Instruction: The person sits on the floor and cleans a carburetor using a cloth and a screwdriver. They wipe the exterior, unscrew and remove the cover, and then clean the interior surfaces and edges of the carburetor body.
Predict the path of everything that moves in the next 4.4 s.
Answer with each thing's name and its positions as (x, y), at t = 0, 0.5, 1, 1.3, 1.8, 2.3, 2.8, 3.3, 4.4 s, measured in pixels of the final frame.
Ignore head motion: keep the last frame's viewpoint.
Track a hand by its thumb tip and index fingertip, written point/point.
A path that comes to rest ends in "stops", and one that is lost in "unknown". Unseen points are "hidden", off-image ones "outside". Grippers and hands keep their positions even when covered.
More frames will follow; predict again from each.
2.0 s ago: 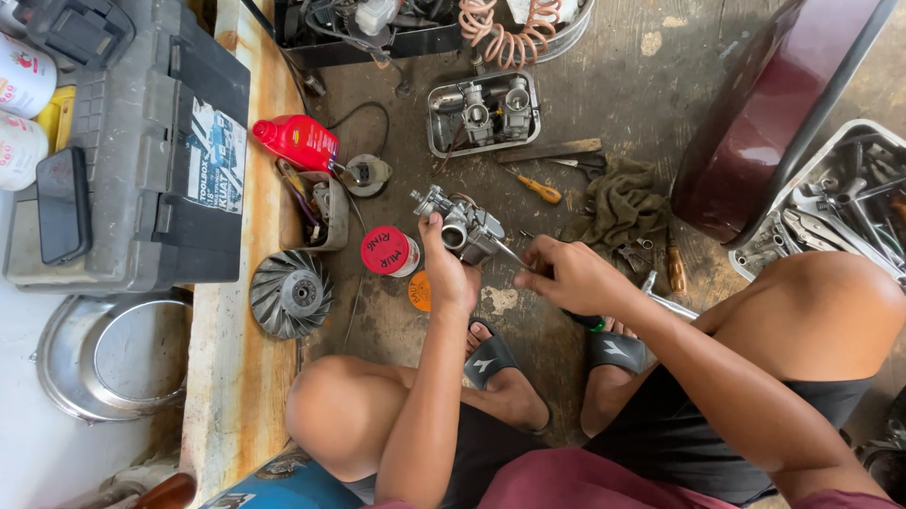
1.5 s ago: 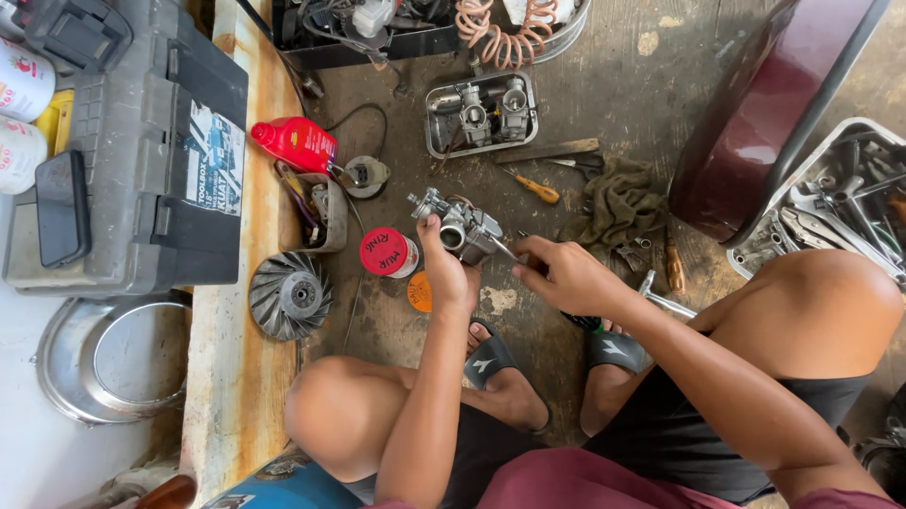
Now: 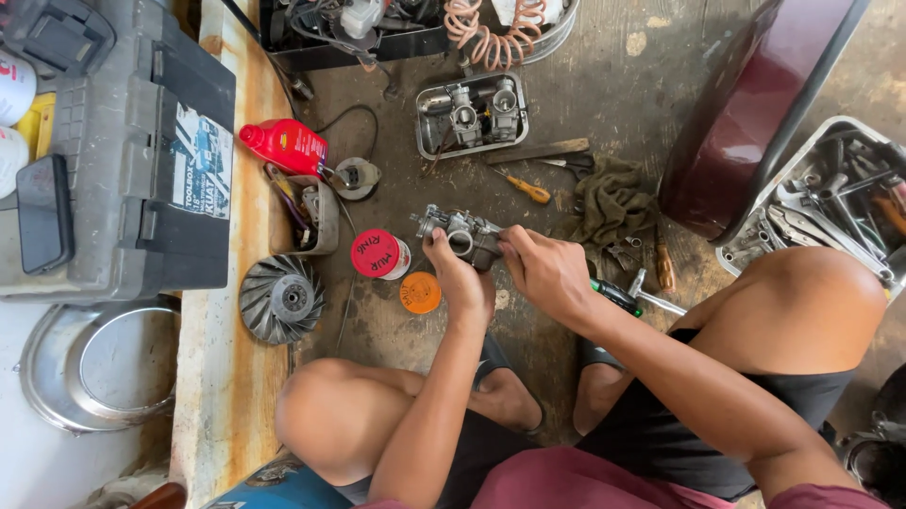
metal carburetor body: (454, 230) (440, 227) (427, 231) (432, 229) (415, 231) (393, 233) stops
metal carburetor bowl cover: (484, 247) (473, 241) (460, 249) (466, 249) (451, 247) (430, 247) stops
small metal screw: (512, 237) (512, 237) (512, 237) (512, 237) (512, 237) (528, 219) hidden hidden hidden
left hand: (433, 227)/(435, 222) (416, 223)/(422, 218) (405, 223)/(420, 216) (410, 219)/(427, 212) (387, 220)/(406, 212) (364, 223)/(385, 214) stops
right hand: (506, 248)/(509, 243) (528, 212)/(528, 207) (522, 250)/(531, 250) (529, 262)/(537, 263) (545, 262)/(553, 244) (519, 244)/(528, 229) (487, 225)/(485, 212) (473, 224)/(472, 218) (460, 231)/(464, 227)

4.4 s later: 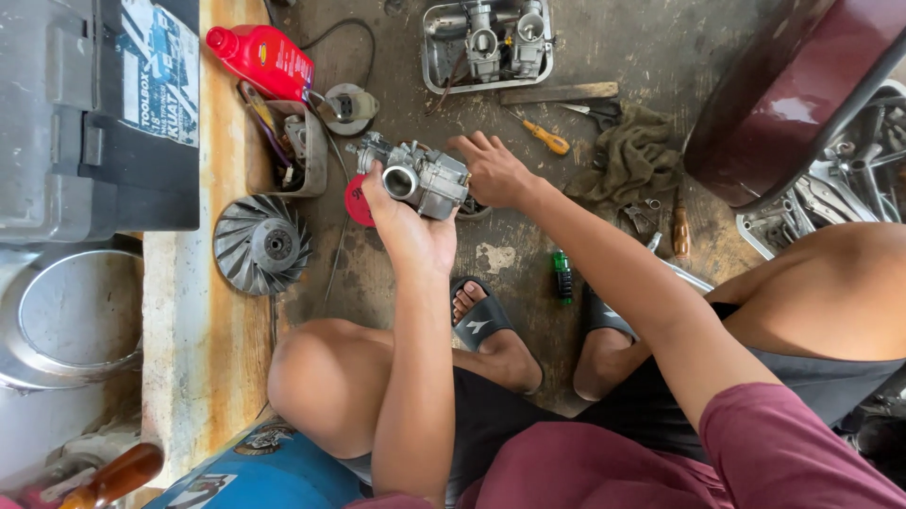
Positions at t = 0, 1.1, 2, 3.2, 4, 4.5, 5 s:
metal carburetor body: (402, 170) (522, 186) (505, 186) (499, 184) (502, 198) (501, 195) (531, 211)
metal carburetor bowl cover: (443, 188) (567, 202) (554, 196) (559, 200) (563, 200) (561, 203) (572, 208)
left hand: (372, 158)/(395, 150) (500, 176)/(506, 177) (483, 186)/(476, 179) (487, 182)/(490, 175) (505, 229)/(482, 161) (528, 216)/(476, 155) (579, 224)/(517, 161)
right hand: (466, 178)/(470, 173) (560, 243)/(561, 161) (540, 231)/(546, 153) (540, 227)/(566, 154) (550, 241)/(572, 163) (553, 236)/(566, 172) (569, 200)/(569, 183)

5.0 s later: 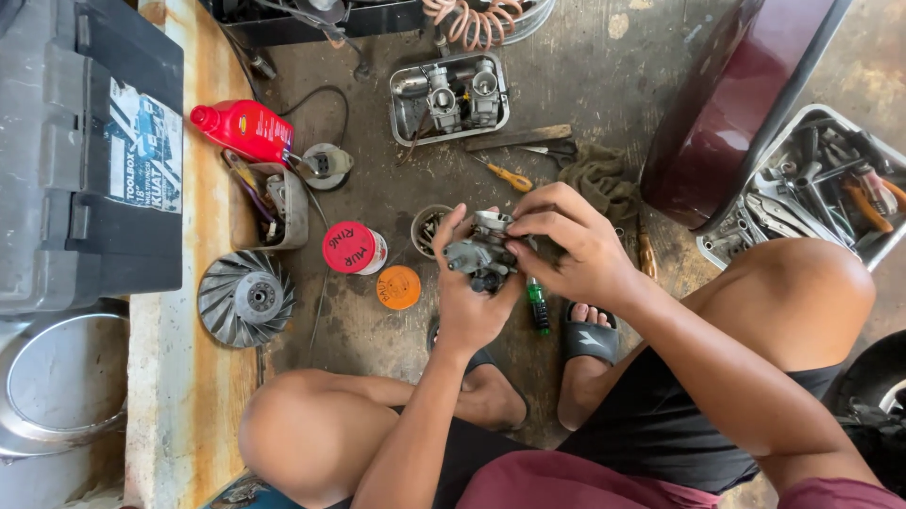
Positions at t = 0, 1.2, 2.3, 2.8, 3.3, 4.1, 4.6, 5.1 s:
metal carburetor body: (478, 254) (486, 260) (452, 238) (446, 235) (449, 237) (443, 239) (439, 239) (452, 251)
metal carburetor bowl cover: (515, 249) hidden (510, 248) (505, 243) (513, 244) (519, 248) (538, 252) (540, 268)
left hand: (527, 263)/(462, 209) (537, 271)/(479, 223) (487, 242)/(462, 220) (469, 243)/(448, 226) (471, 236)/(439, 207) (473, 230)/(433, 204) (453, 244)/(438, 213) (410, 253)/(475, 211)
right hand: (510, 243)/(508, 227) (509, 235)/(518, 237) (523, 260)/(519, 198) (494, 268)/(501, 204) (506, 268)/(508, 201) (509, 267)/(504, 203) (522, 273)/(528, 211) (550, 301)/(535, 228)

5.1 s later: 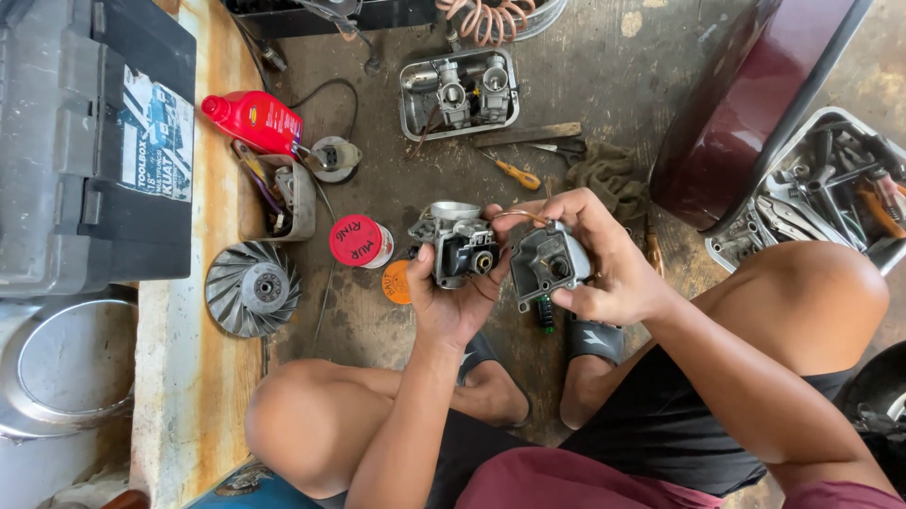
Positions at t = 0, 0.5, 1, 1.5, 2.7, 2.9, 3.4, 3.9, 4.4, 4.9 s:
metal carburetor body: (460, 246) (463, 249) (452, 253) (446, 253) (514, 222) (518, 233) (512, 217) (507, 198) (507, 197) hidden
metal carburetor bowl cover: (548, 264) (551, 272) (547, 267) (550, 256) (656, 151) (657, 158) (654, 162) (645, 157) (635, 158) (577, 192)
left hand: (419, 247)/(485, 207) (423, 249)/(485, 209) (411, 252)/(470, 216) (393, 251)/(468, 216) (484, 214)/(515, 214) (493, 223)/(510, 227) (507, 208)/(495, 213) (519, 208)/(490, 187) (531, 211)/(490, 188) (600, 228)/(570, 157)
right hand: (556, 298)/(544, 224) (564, 315)/(544, 226) (569, 303)/(543, 214) (561, 283)/(551, 206) (669, 191)/(681, 114) (674, 197)/(681, 122) (672, 203)/(676, 123) (666, 196)/(661, 117) (655, 193)/(653, 123) (587, 219)/(587, 155)

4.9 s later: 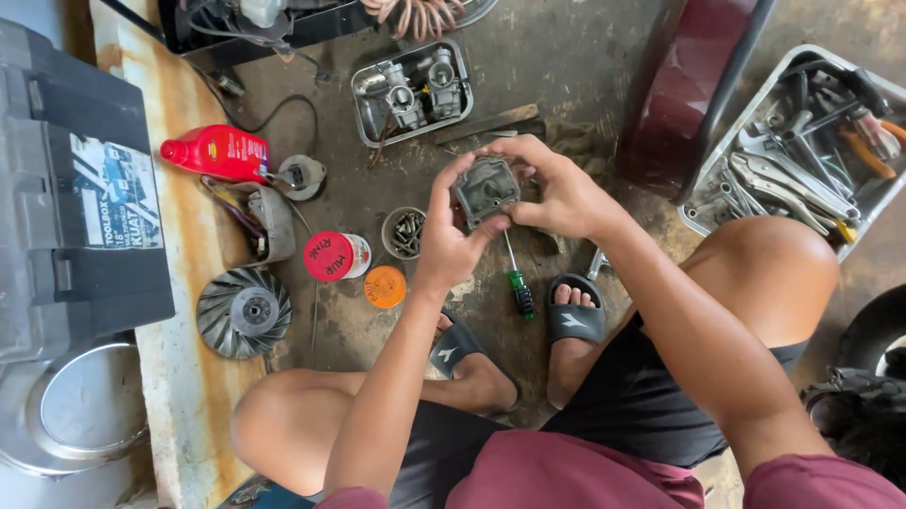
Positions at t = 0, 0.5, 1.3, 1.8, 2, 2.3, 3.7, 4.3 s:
metal carburetor bowl cover: (486, 189) (436, 210) (393, 245) (380, 250) (379, 255) (374, 256) (363, 272) (365, 268)
dirty olive cloth: (573, 146) (551, 173) (534, 199) (504, 171) (494, 209) (457, 255) (412, 274) (397, 266)
left hand: (513, 222)/(470, 157) (457, 231)/(393, 172) (425, 264)/(364, 215) (412, 267)/(349, 233) (410, 279)/(350, 223) (392, 286)/(338, 197) (326, 307)/(362, 237) (326, 295)/(356, 238)
right hand: (504, 214)/(489, 151) (544, 200)/(547, 193) (529, 184)/(525, 160) (573, 118)/(584, 149) (550, 174)/(542, 160) (457, 256)/(441, 234) (418, 306)/(399, 265) (395, 291)/(384, 261)

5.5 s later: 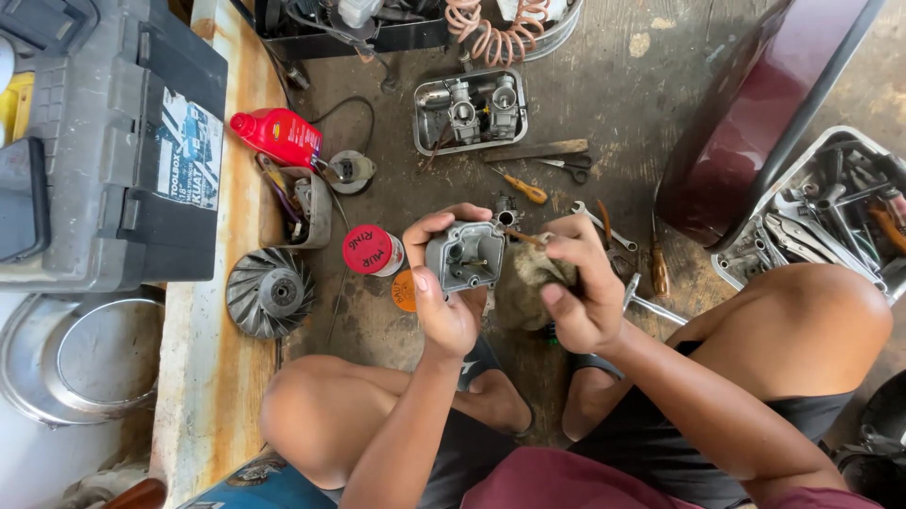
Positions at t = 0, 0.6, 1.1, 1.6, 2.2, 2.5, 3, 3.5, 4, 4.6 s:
metal carburetor bowl cover: (467, 256) (490, 238) (491, 245) (486, 251) (480, 253) (484, 250) (501, 250) (491, 251) (490, 255) (491, 260)
dirty olive cloth: (527, 279) (521, 241) (503, 265) (503, 261) (556, 293) (542, 272) (518, 261) (500, 257) stops
left hand: (413, 276)/(453, 225) (447, 241)/(476, 207) (458, 237)/(484, 212) (454, 249)/(483, 219) (438, 247)/(463, 212) (446, 246)/(468, 211) (467, 247)/(491, 217) (460, 246)/(484, 219) (459, 251)/(483, 219) (464, 261)/(485, 229)
right hand: (550, 286)/(538, 251) (530, 269)/(501, 225) (538, 269)/(495, 225) (537, 273)/(485, 232) (563, 317)/(525, 289) (534, 286)/(514, 260) (520, 292)/(489, 241) (513, 296)/(477, 250) (503, 296)/(474, 258) (504, 291)/(475, 257)

